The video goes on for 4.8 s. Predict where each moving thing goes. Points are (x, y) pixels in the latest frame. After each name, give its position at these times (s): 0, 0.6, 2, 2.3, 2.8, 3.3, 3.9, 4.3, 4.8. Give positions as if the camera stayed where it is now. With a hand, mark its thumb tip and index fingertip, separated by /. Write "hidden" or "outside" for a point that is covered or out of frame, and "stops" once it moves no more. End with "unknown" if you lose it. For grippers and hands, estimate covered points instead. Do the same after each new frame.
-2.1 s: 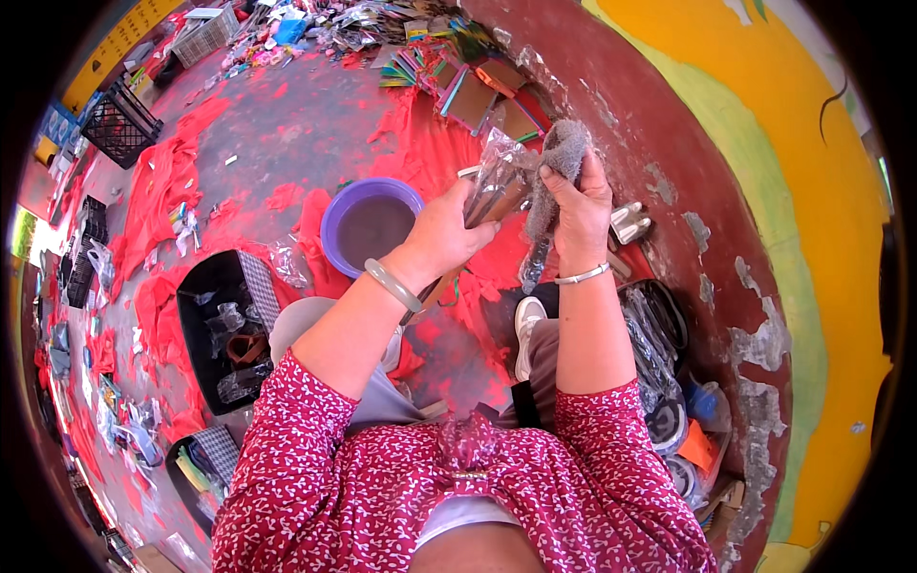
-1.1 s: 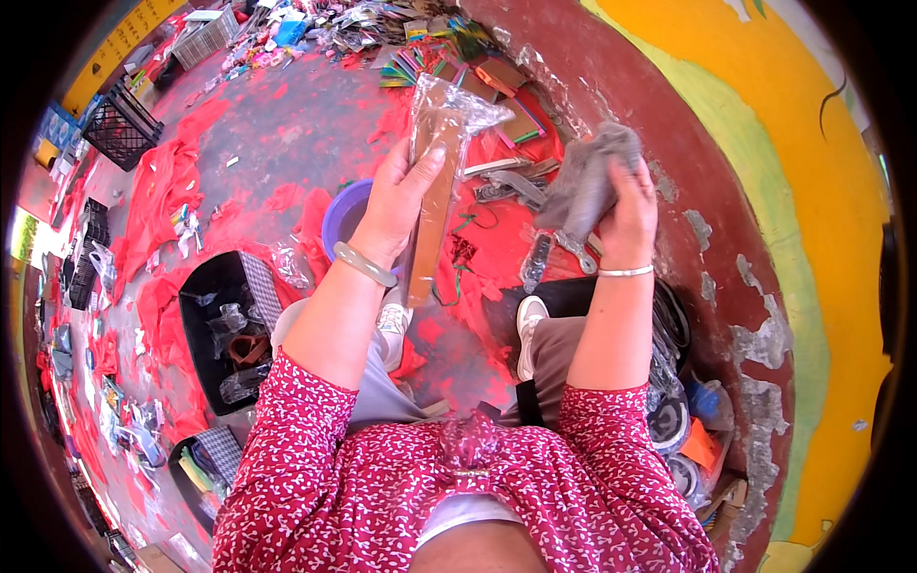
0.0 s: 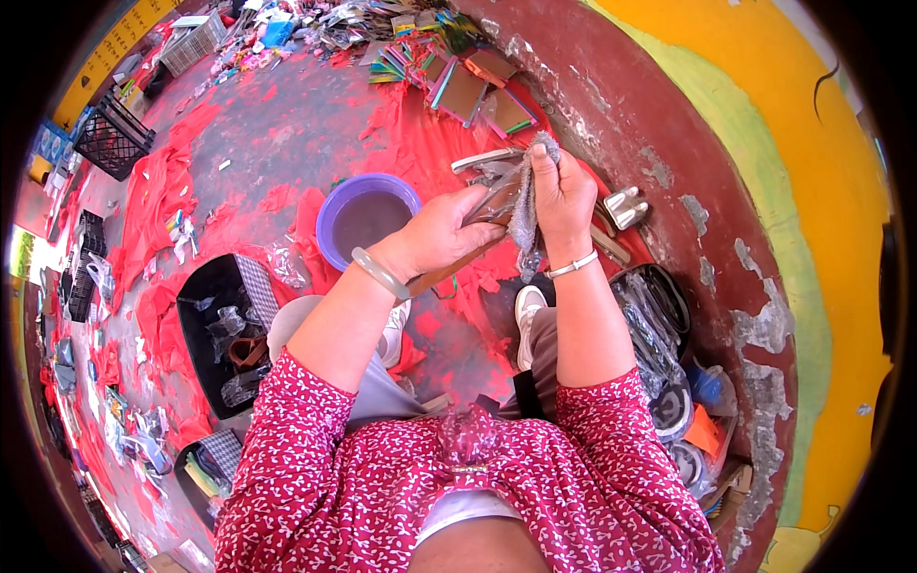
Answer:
brown belt in clear plastic bag: (484, 215) (477, 186) (435, 216) (453, 226) (473, 234) (468, 219) (405, 175) (367, 157) (417, 178)
grey cloth: (527, 203) (525, 209) (593, 203) (532, 213) (535, 204) (492, 144) (475, 193) (464, 226) (509, 180)
left hand: (500, 229)/(501, 213) (486, 202)/(485, 176) (457, 194)/(468, 165) (478, 197)/(484, 163) (498, 218)/(507, 177) (456, 157)/(485, 159) (370, 122)/(398, 110) (324, 115)/(351, 98) (387, 132)/(408, 126)
right hand: (534, 149)/(536, 160) (534, 160)/(519, 152) (622, 137)/(601, 136) (543, 153)/(530, 143) (564, 142)/(546, 157) (498, 154)/(513, 122) (432, 232)/(416, 187) (491, 195)/(485, 179) (548, 153)/(540, 137)

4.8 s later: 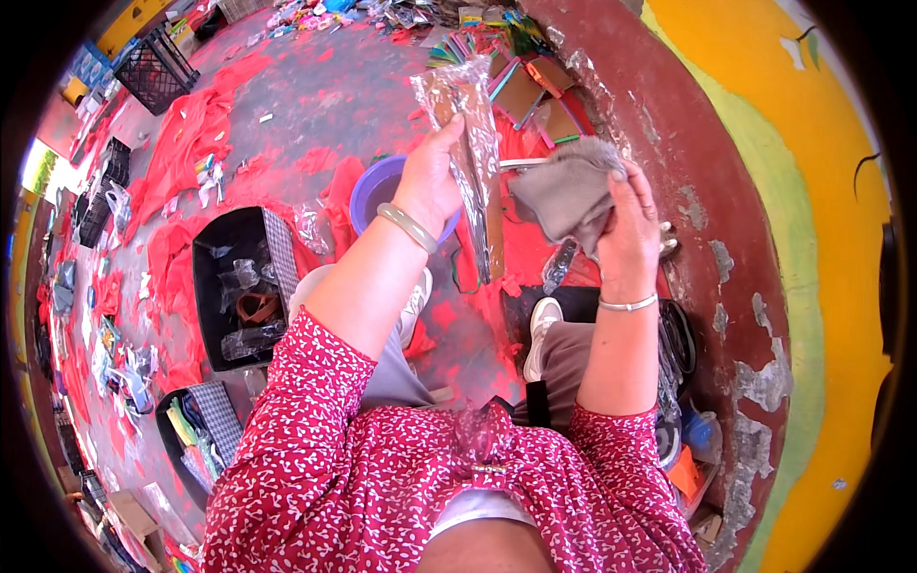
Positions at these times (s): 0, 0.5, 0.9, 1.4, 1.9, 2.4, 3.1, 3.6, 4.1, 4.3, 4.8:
brown belt in clear plastic bag: (476, 169) (508, 174) (539, 202) (542, 212) (524, 212) (496, 206) (485, 241) (493, 238) (509, 237) (532, 207) (533, 202)
grey cloth: (570, 192) (527, 204) (550, 211) (561, 215) (537, 211) (605, 191) (531, 194) (534, 204) (543, 194) (554, 181) (575, 186)
left hand: (456, 118)/(477, 116) (506, 147)/(532, 151) (546, 177)/(566, 168) (557, 180)/(528, 109) (528, 145)/(532, 128) (505, 138)/(505, 120) (518, 171)/(529, 153) (527, 167)/(536, 142) (541, 167)/(546, 179) (541, 161)/(544, 168) (539, 154)/(540, 158)
right hand: (613, 174)/(608, 157) (530, 190)/(558, 153) (581, 168)/(581, 155) (591, 165)/(579, 163) (580, 163)/(555, 170) (674, 172)/(639, 152) (539, 208)/(549, 151) (549, 199)/(550, 164) (554, 189)/(557, 164) (558, 187)/(560, 164) (575, 190)/(587, 169)

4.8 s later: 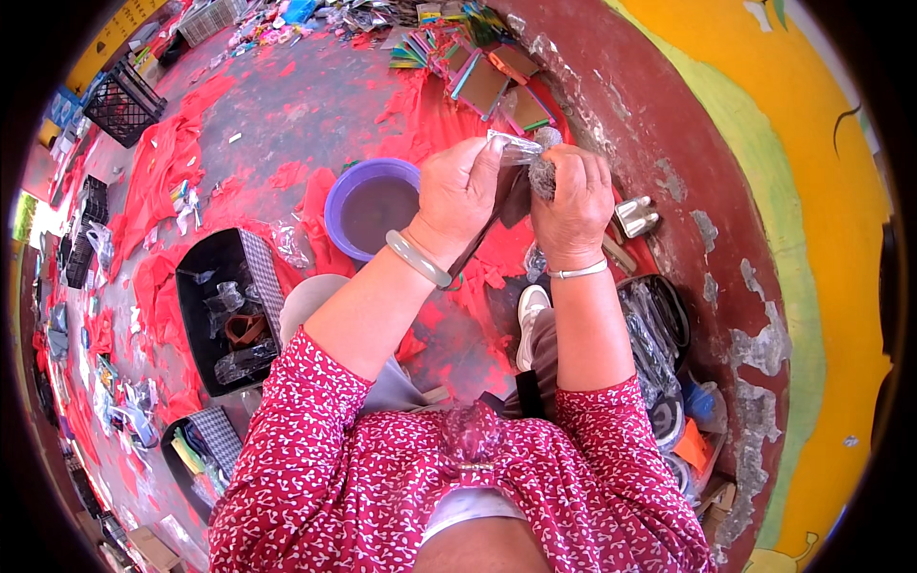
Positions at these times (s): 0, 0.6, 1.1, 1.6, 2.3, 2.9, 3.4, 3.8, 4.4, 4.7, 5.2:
brown belt in clear plastic bag: (499, 193) (493, 194) (470, 145) (475, 253) (464, 174) (471, 236) (498, 235) (508, 217) (507, 212) (502, 221) (518, 199)
grey cloth: (540, 172) (553, 177) (631, 166) (505, 187) (582, 165) (512, 198) (567, 186) (614, 192) (567, 161) (536, 172) (547, 161)
left hand: (498, 144)/(500, 148) (480, 131)/(484, 141) (455, 116)/(459, 118) (484, 150)/(497, 157) (445, 117)/(457, 123) (475, 135)/(492, 140) (545, 216)/(556, 180) (526, 214)/(537, 174) (528, 212)/(535, 175) (522, 208)/(532, 175) (525, 220)/(543, 176)
right hand: (542, 176)/(550, 153) (557, 165)/(571, 151) (703, 165)/(695, 140) (511, 153)/(525, 142) (663, 143)/(618, 114) (500, 170)/(506, 139) (587, 142)/(579, 139) (658, 166)/(641, 154) (570, 154)/(586, 136) (535, 165)/(546, 147) (552, 159)/(565, 144)

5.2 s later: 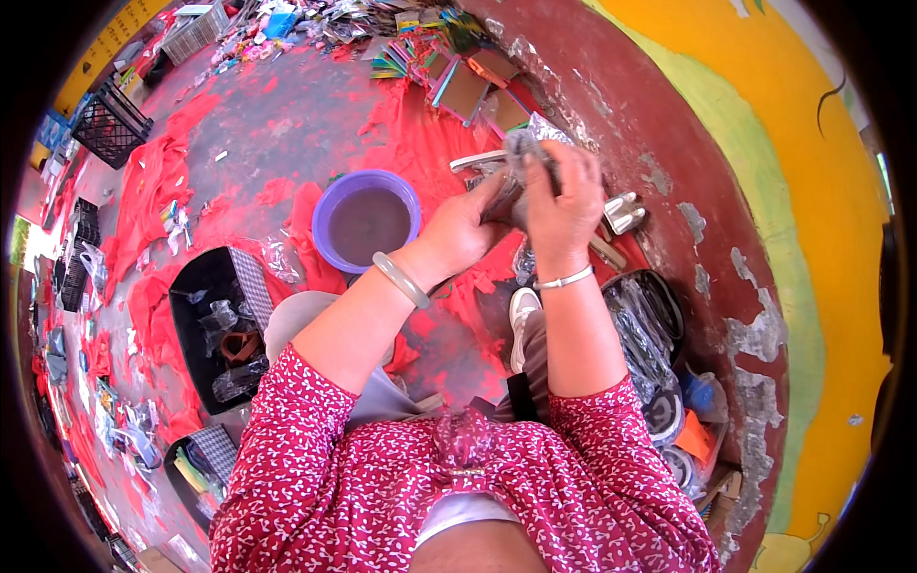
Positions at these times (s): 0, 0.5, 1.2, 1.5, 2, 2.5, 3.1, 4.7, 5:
brown belt in clear plastic bag: (499, 205) (466, 188) (474, 215) (469, 203) (474, 173) (493, 203) (478, 195) (485, 206) (482, 208)
grey cloth: (524, 166) (542, 212) (537, 219) (515, 218) (560, 225) (540, 235) (513, 232) (527, 234) (522, 230)
left hand: (507, 225)/(523, 181) (482, 200)/(486, 146) (486, 225)/(501, 167) (484, 213)/(491, 153) (475, 200)/(473, 132) (489, 192)/(509, 156) (465, 151)/(488, 133) (479, 165)/(494, 161) (462, 146)/(480, 157)
right hand: (529, 164)/(541, 148) (552, 162)/(567, 141) (544, 165)/(547, 162) (530, 167)/(533, 149) (611, 144)/(579, 152) (554, 168)/(546, 160) (526, 169)/(522, 153) (545, 164)/(527, 165) (550, 160)/(529, 164)

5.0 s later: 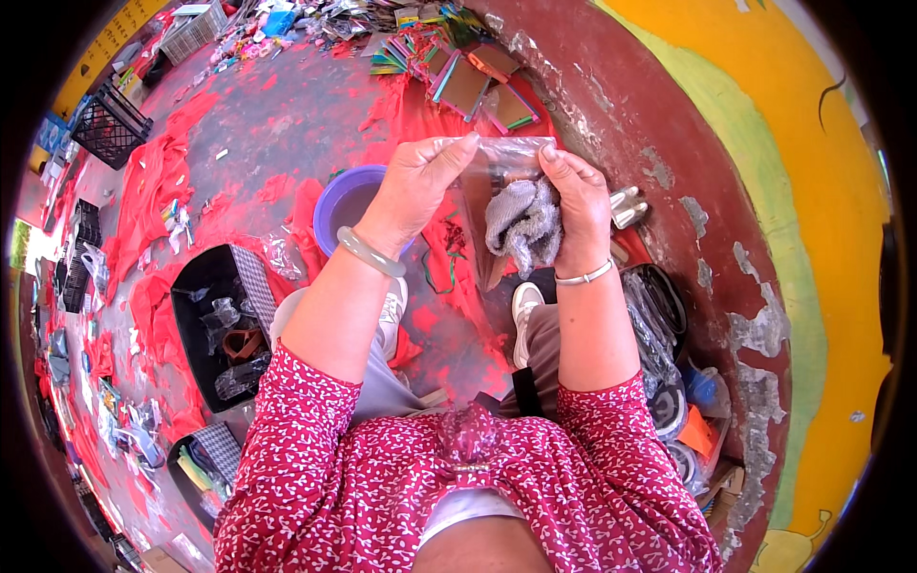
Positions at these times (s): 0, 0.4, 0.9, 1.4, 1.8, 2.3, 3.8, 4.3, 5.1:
brown belt in clear plastic bag: (483, 201) (472, 199) (475, 190) (460, 194) (467, 214) (448, 185) (404, 146) (437, 177) (468, 205)
grey cloth: (523, 222) (519, 269) (520, 269) (585, 185) (494, 154) (559, 159) (423, 199) (521, 185) (501, 185)
left hand: (461, 138)/(480, 149) (414, 110)/(433, 119) (380, 92)/(434, 97) (469, 154)/(471, 123) (489, 180)/(491, 137) (454, 150)/(453, 110) (354, 103)/(393, 88) (427, 126)/(440, 106) (477, 143)/(490, 126)
right hand: (550, 151)/(530, 155) (480, 224)/(476, 202) (487, 214)/(481, 214) (629, 140)/(614, 133) (519, 163)/(505, 130) (593, 147)/(593, 122) (436, 223)/(412, 205) (549, 149)/(535, 135) (498, 161)/(507, 133)

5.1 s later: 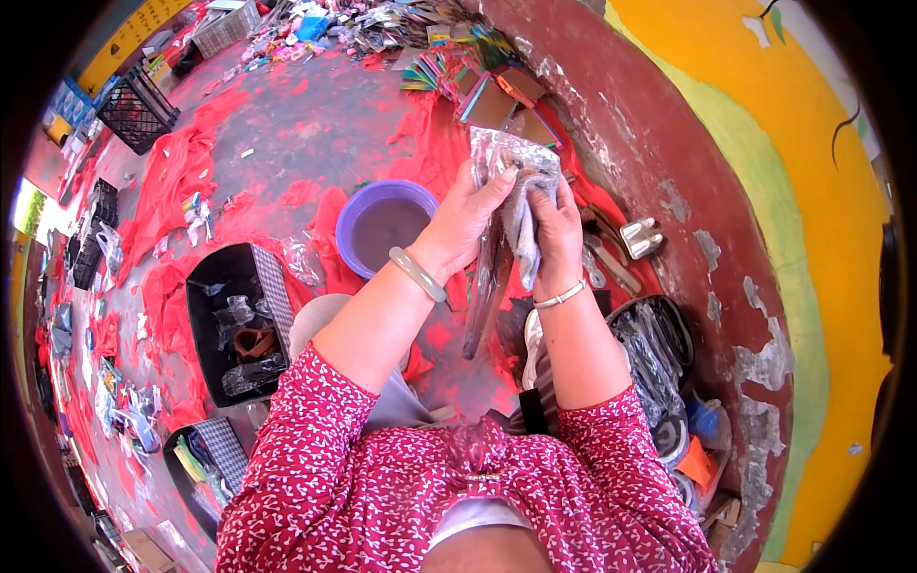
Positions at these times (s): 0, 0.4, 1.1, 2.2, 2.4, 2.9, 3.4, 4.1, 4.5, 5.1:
brown belt in clear plastic bag: (497, 229) (549, 217) (552, 207) (540, 183) (494, 194) (439, 173) (456, 149) (423, 137) (488, 168) (530, 208)
grey cloth: (529, 212) (602, 206) (564, 211) (551, 216) (509, 226) (494, 242) (520, 240) (525, 211) (548, 198) (568, 213)
left hand: (512, 170)/(524, 155) (549, 259)/(549, 225) (539, 243)/(550, 239) (502, 153)/(512, 156) (510, 170)/(516, 160) (433, 119)/(443, 116) (367, 100)/(422, 80) (400, 111)/(413, 105) (503, 167)/(500, 141) (542, 223)/(546, 187)
right hand: (528, 188)/(538, 162) (612, 181)/(608, 167) (574, 189)/(564, 175) (543, 196)/(538, 175) (496, 215)/(491, 187) (480, 254)/(470, 230) (529, 231)/(493, 209) (538, 198)/(524, 193) (571, 194)/(542, 170) (574, 184)/(566, 175)

